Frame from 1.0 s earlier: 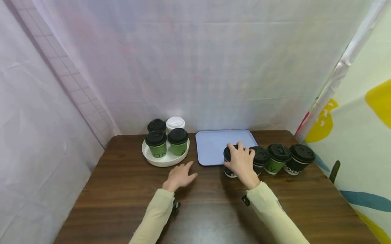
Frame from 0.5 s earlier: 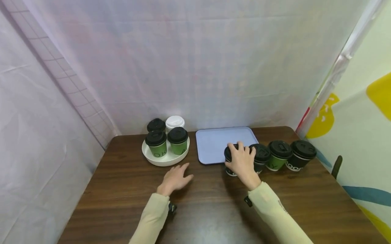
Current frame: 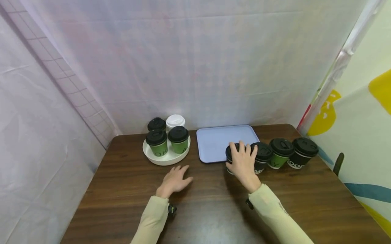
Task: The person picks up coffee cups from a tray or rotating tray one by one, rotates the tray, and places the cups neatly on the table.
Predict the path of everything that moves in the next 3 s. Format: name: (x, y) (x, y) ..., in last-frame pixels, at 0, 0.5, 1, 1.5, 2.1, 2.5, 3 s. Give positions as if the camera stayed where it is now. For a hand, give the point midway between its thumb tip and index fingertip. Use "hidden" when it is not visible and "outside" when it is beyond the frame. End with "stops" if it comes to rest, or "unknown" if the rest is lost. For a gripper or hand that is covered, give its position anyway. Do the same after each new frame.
left hand: (189, 171) (173, 170) (151, 162) (149, 154) stops
right hand: (226, 153) (224, 151) (202, 149) (181, 140) (173, 136) stops

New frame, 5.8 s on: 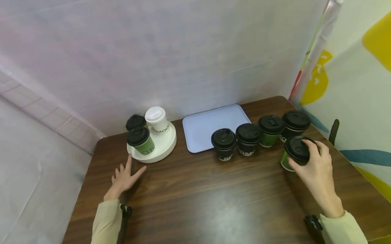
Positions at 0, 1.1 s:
green paper cup with black lid: (296, 154) (307, 147)
right hand: (294, 150) (304, 140)

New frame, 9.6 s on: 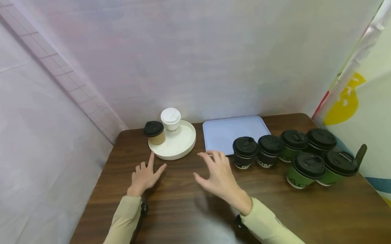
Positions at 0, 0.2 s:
right hand: (195, 163) (176, 154)

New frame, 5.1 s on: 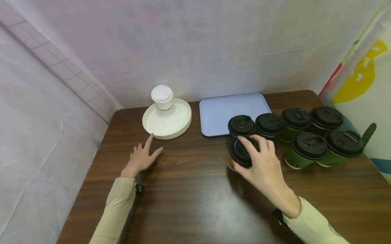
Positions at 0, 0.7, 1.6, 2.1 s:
brown paper cup with black lid: (243, 154) (268, 154) (272, 153) (272, 153)
right hand: (234, 149) (260, 149) (264, 148) (266, 150)

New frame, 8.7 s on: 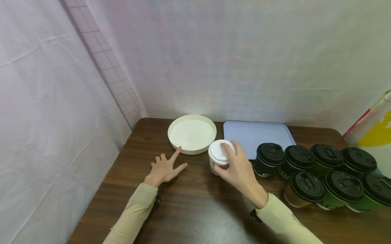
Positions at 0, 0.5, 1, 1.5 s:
white paper cup with white lid: (221, 157) (238, 172) (252, 181) (265, 184)
right hand: (216, 155) (233, 171) (247, 179) (261, 181)

